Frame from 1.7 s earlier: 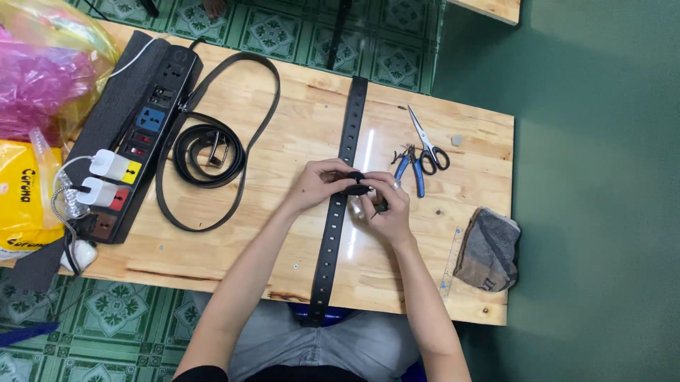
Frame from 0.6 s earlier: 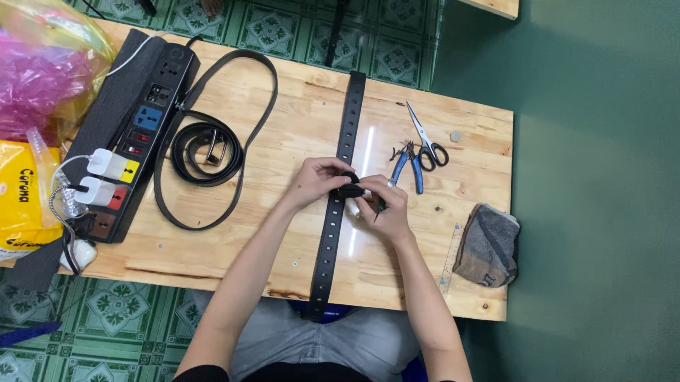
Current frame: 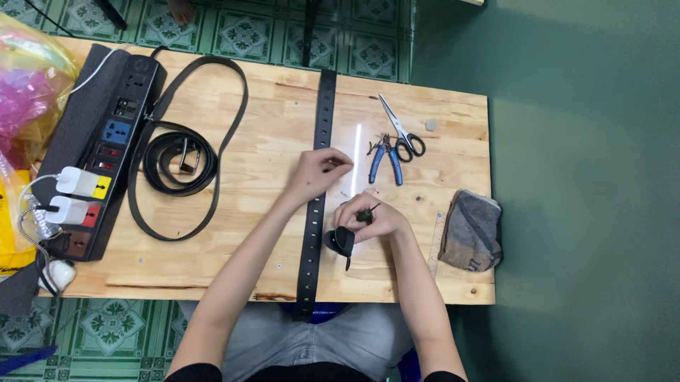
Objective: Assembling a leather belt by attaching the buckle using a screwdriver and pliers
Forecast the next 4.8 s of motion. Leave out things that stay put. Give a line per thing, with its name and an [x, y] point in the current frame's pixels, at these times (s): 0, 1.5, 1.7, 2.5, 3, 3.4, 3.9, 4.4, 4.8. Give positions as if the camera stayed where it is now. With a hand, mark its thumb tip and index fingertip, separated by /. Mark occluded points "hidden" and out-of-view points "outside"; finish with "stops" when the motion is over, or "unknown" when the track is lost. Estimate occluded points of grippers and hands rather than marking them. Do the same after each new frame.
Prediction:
metal belt buckle: hidden hidden hidden [334, 201] [335, 193] [336, 188] [339, 189] [334, 228] [345, 259]
folded black leather tab: [341, 242] [345, 247] [340, 247] [344, 183] [334, 171] [335, 166] [333, 166] [319, 223] [334, 259]
small black keeper loop: hidden hidden hidden hidden hidden hidden hidden [327, 160] [368, 170]
green-handled screwdriver: [367, 214] [366, 220] [363, 220] [378, 189] [372, 186] [370, 183] [371, 182] [356, 206] [358, 226]
left hand: [350, 167]/[351, 159] [386, 158]/[389, 148] [387, 156]/[389, 148] [321, 158]/[327, 157] [331, 190]/[328, 160] [333, 178]/[332, 165] [332, 173]/[329, 161] [324, 169]/[319, 150] [363, 178]/[367, 166]
right hand: [345, 244]/[341, 235] [352, 252]/[347, 241] [347, 253]/[339, 242] [352, 196]/[350, 185] [345, 179]/[347, 166] [345, 177]/[352, 163] [343, 175]/[343, 173] [336, 225]/[332, 217] [346, 256]/[336, 247]

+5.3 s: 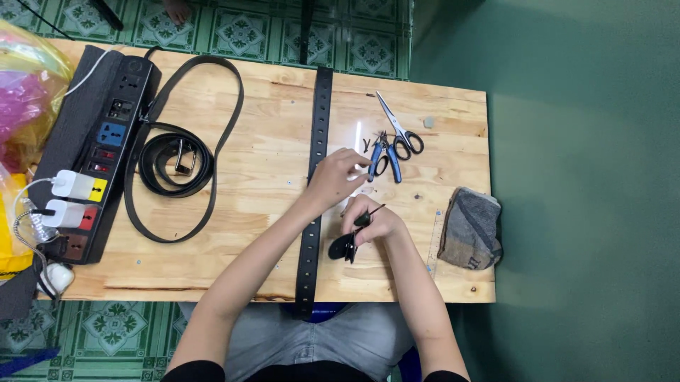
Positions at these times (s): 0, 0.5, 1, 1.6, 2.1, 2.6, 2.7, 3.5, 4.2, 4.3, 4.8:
metal belt buckle: [352, 249] [340, 184] [328, 177] [331, 171] [331, 176] [322, 174] [323, 175] [319, 175] [332, 164] [329, 160] [327, 170]
folded black leather tab: [341, 247] [341, 161] [326, 155] [328, 154] [329, 160] [327, 163] [328, 163] [320, 156] [296, 142] [357, 170] [429, 184]
green-handled screwdriver: [365, 218] [374, 179] [360, 185] [362, 187] [364, 185] [361, 183] [362, 183] [362, 186] [365, 178] stops
left hand: [367, 176]/[368, 165] [311, 167]/[314, 148] [317, 166]/[319, 158] [321, 173]/[321, 157] [320, 172]/[323, 167] [320, 169]/[321, 168] [320, 168]/[321, 168] [314, 174]/[313, 162] [329, 167]/[311, 142] [372, 189]/[368, 173] [433, 205]/[446, 182]
right hand: [354, 245]/[344, 237] [345, 172]/[345, 171] [329, 187]/[331, 176] [335, 181]/[338, 169] [334, 180]/[342, 166] [330, 184]/[333, 173] [332, 183]/[334, 174] [334, 182]/[337, 177] [341, 177]/[346, 164] stops

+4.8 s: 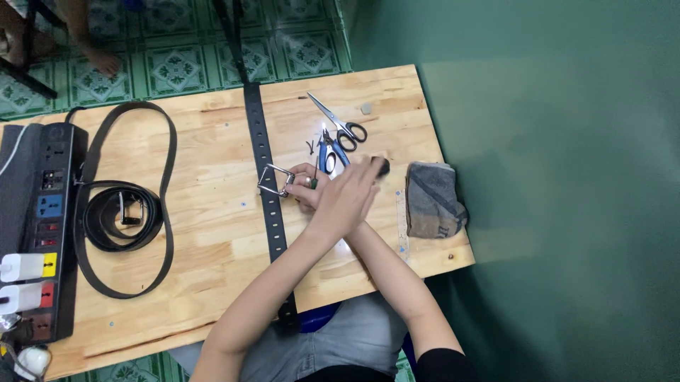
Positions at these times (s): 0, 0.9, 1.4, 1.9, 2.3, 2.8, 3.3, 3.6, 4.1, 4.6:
black perforated belt strap: [271, 207] [277, 212] [276, 218] [257, 147] [263, 135] [264, 136] [267, 159] [300, 210] [297, 196] [282, 210]
metal belt buckle: [276, 180] [280, 176] [285, 177] [292, 173] [292, 169] [288, 185] [301, 177] [299, 178] [298, 181] [289, 185]
folded black leather tab: [379, 167] [344, 143] stops
green-handled screwdriver: [314, 178] [311, 178] [314, 181] [320, 178] [317, 177] [314, 181] [330, 174] [326, 175] [323, 179] [317, 184]
left hand: [374, 188]/[379, 162] [300, 346]/[286, 353] [295, 351]/[293, 355] [261, 205]/[259, 199] [263, 181]/[259, 167] [265, 183]/[261, 166] [277, 227]/[274, 209] [302, 365]/[300, 355] [271, 333]/[279, 313] [292, 344]/[283, 342]
right hand: [288, 186]/[291, 172] [289, 187]/[295, 178] [292, 186]/[296, 180] [298, 182]/[302, 168] [294, 181]/[292, 161] [294, 187]/[288, 172] [307, 177]/[302, 151] [303, 179]/[299, 157] [303, 179]/[299, 161] [294, 185]/[287, 169]

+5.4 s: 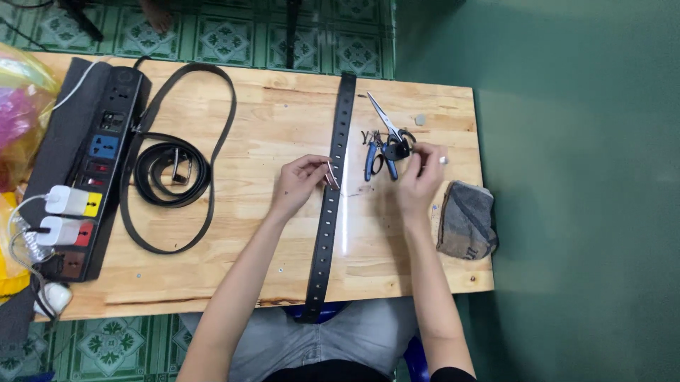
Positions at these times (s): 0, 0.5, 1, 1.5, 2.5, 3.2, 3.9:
metal belt buckle: [331, 174] [334, 169] [324, 163] [322, 163] [329, 173] stops
folded black leather tab: [396, 150] [396, 150] [374, 152] [342, 173] [332, 179] [334, 183] [335, 175]
green-handled screwdriver: [415, 159] [428, 172] [427, 178] stops
left hand: [327, 169]/[330, 161] [324, 163]/[327, 153] [315, 158]/[316, 147] [310, 154]/[315, 149] [319, 163]/[317, 152] [324, 167]/[322, 158] [323, 166]/[324, 158]
right hand: [416, 159]/[413, 148] [424, 176]/[429, 164] [380, 145]/[382, 143] [346, 166]/[347, 167] [330, 184]/[327, 184] [325, 181]/[327, 183] [329, 176]/[328, 179]

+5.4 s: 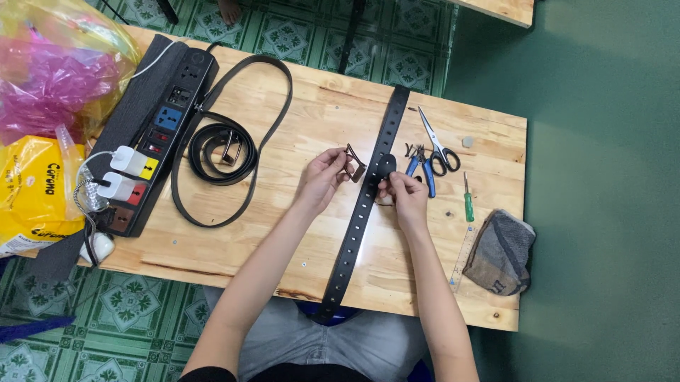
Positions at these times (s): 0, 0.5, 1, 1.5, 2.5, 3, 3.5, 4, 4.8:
metal belt buckle: [354, 163] [356, 165] [356, 163] [359, 163] [365, 170] [363, 170] [358, 181] [361, 191] [358, 180]
left hand: [344, 153]/[348, 150] [345, 154]/[349, 151] [345, 154]/[348, 151] [346, 155]/[349, 152] [352, 162]/[353, 154] [354, 164]/[356, 154] [357, 171]/[361, 162] [365, 178]/[370, 169] [364, 173]/[366, 170]
right hand: [391, 175]/[385, 178] [385, 175]/[382, 179] [382, 179]/[395, 164] [383, 180]/[391, 169] [377, 181]/[399, 162] [382, 177]/[397, 162] [394, 173]/[392, 167] [386, 182]/[381, 166] [386, 180]/[389, 166]

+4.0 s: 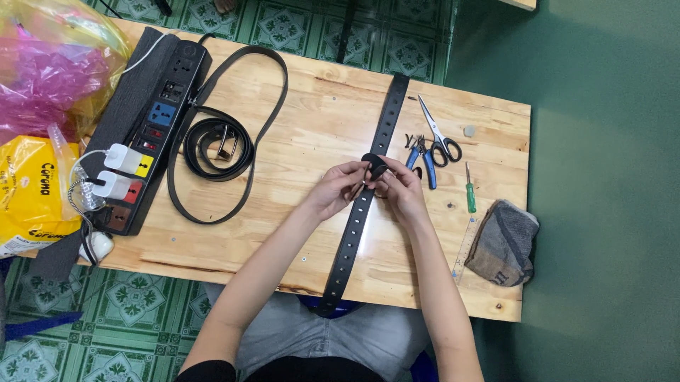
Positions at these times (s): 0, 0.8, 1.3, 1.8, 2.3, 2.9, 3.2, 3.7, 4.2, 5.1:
right hand: [385, 174]/[380, 158] [384, 173]/[388, 158] [380, 179]/[384, 163] [378, 178]/[383, 163] [381, 174]/[390, 158] [379, 175]/[386, 160] [379, 175]/[388, 163] [380, 174]/[390, 163] [375, 176]/[385, 163] [371, 178]/[382, 166]

